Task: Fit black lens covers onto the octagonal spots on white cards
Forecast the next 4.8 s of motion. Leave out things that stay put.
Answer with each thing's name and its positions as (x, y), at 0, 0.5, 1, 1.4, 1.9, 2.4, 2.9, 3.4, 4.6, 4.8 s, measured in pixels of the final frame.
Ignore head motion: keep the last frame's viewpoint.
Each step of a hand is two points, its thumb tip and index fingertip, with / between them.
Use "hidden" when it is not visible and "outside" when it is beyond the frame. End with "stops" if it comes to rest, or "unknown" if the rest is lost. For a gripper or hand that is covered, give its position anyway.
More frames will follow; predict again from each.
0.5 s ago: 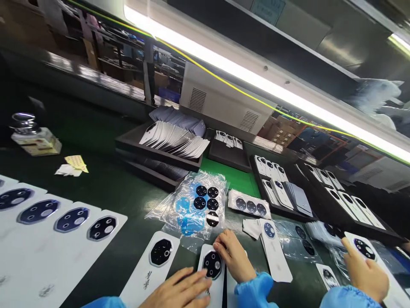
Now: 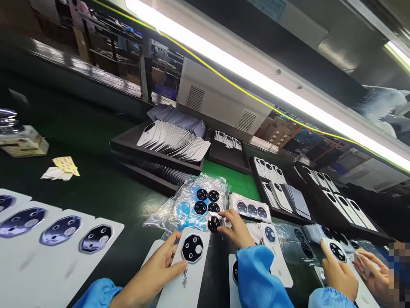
white card with octagonal camera spot: (186, 274) (185, 242) (183, 236) (183, 236) (185, 240) (189, 241) (191, 242) stops
black lens cover: (215, 223) (215, 225) (214, 228) (216, 227) (221, 234) (215, 226) (199, 230) stops
left hand: (194, 257)/(193, 235) (192, 230)/(188, 213) (192, 224)/(188, 209) (192, 225)/(187, 209) (196, 227)/(191, 214) (197, 229)/(194, 213) (197, 228)/(197, 220) stops
right hand: (218, 228)/(214, 217) (215, 231)/(212, 217) (215, 232)/(209, 217) (216, 230)/(213, 215) (219, 236)/(219, 216) (213, 229)/(214, 213) (201, 233)/(202, 215) (200, 233)/(198, 216) stops

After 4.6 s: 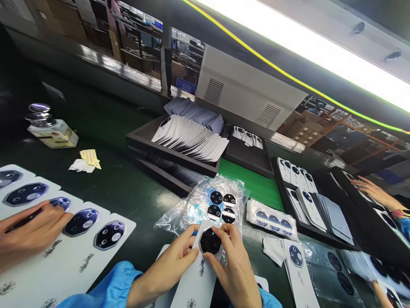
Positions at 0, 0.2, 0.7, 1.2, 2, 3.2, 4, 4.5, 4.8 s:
white card with octagonal camera spot: (201, 269) (201, 269) (196, 270) (193, 270) (194, 269) (190, 272) (191, 282) (196, 274) (200, 273)
black lens cover: (210, 241) (210, 241) (206, 241) (204, 242) (205, 241) (203, 242) (203, 251) (207, 245) (208, 245)
left hand: (209, 245)/(210, 228) (208, 246)/(210, 228) (202, 235)/(205, 228) (201, 234)/(204, 228) (204, 229)/(205, 235) (210, 251)/(204, 231) (209, 230)/(205, 245) (210, 256)/(207, 239) (210, 248)/(207, 241)
right hand: (214, 249)/(211, 230) (214, 248)/(210, 229) (211, 247)/(205, 226) (203, 245)/(206, 225) (220, 251)/(215, 240) (214, 254)/(209, 245) unknown

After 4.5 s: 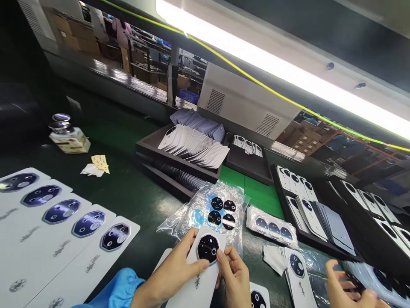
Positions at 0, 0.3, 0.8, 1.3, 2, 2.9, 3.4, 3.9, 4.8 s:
white card with octagonal camera spot: (164, 258) (164, 258) (164, 258) (164, 258) (164, 258) outside hidden hidden hidden
white card with octagonal camera spot: (197, 277) (200, 277) (199, 279) (195, 282) (197, 238) (211, 236) outside stops
white card with octagonal camera spot: (259, 299) (259, 299) (259, 299) (259, 299) (259, 299) (259, 299) (259, 299) outside outside
black lens cover: (208, 249) (209, 251) (206, 253) (203, 256) (205, 211) (222, 212) (177, 269) (175, 272) (171, 277)
left hand: (211, 259)/(208, 243) (211, 250)/(208, 245) (210, 235)/(202, 245) (218, 239)/(201, 242) (167, 256)/(170, 265) (140, 291)/(149, 282) outside unknown
right hand: (220, 246)/(215, 254) (220, 246)/(217, 257) (219, 246)/(216, 260) (213, 254)/(211, 266) (207, 221)/(207, 213) (221, 227)/(227, 214) (174, 303)/(193, 262) outside outside

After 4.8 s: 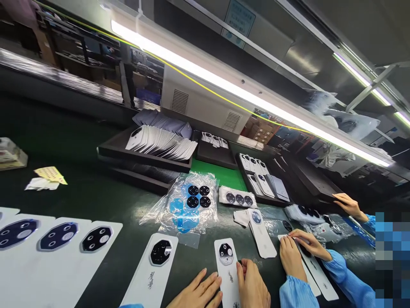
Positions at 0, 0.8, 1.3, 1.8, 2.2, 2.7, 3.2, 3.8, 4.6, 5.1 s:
white card with octagonal camera spot: (229, 275) (227, 287) (181, 263) (172, 256) (172, 253) (173, 254) (178, 257) (180, 257) stops
black lens cover: (193, 202) (193, 202) (193, 202) (194, 200) (194, 202) (196, 202) (200, 211) (200, 213) (186, 221) (181, 223)
left hand: (216, 306)/(221, 294) outside/(216, 307) (173, 235)/(173, 220) (168, 227)/(164, 208) (168, 219)/(164, 204) (170, 218)/(165, 204) (175, 225)/(172, 207) (179, 223)/(175, 206) (177, 226)/(175, 207) (177, 227)/(175, 207)
right hand: (239, 267)/(237, 260) (227, 262)/(233, 277) (196, 213)/(199, 217) (191, 208)/(192, 195) (193, 207)/(188, 196) (193, 206)/(193, 196) (197, 213)/(198, 201) (198, 216)/(198, 203) (185, 227)/(183, 208) (181, 229)/(178, 210)

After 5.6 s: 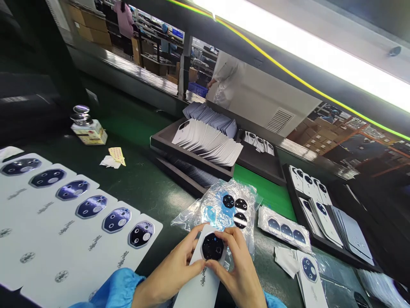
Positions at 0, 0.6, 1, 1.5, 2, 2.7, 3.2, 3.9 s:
white card with octagonal camera spot: (202, 275) (212, 273) (220, 273) (219, 268) (216, 270) (221, 267) (217, 269) (208, 279)
black lens cover: (213, 247) (221, 246) (230, 248) (229, 245) (229, 244) (231, 244) (228, 243) (221, 250)
left hand: (210, 260)/(209, 224) (221, 258)/(217, 223) (220, 241)/(221, 225) (230, 234)/(225, 224) unknown
right hand: (211, 258)/(213, 236) (220, 256)/(221, 235) (227, 258)/(230, 237) (225, 256)/(231, 234) (224, 256)/(231, 234) (245, 245)/(243, 231) (244, 245)/(234, 246) (236, 249)/(231, 265)

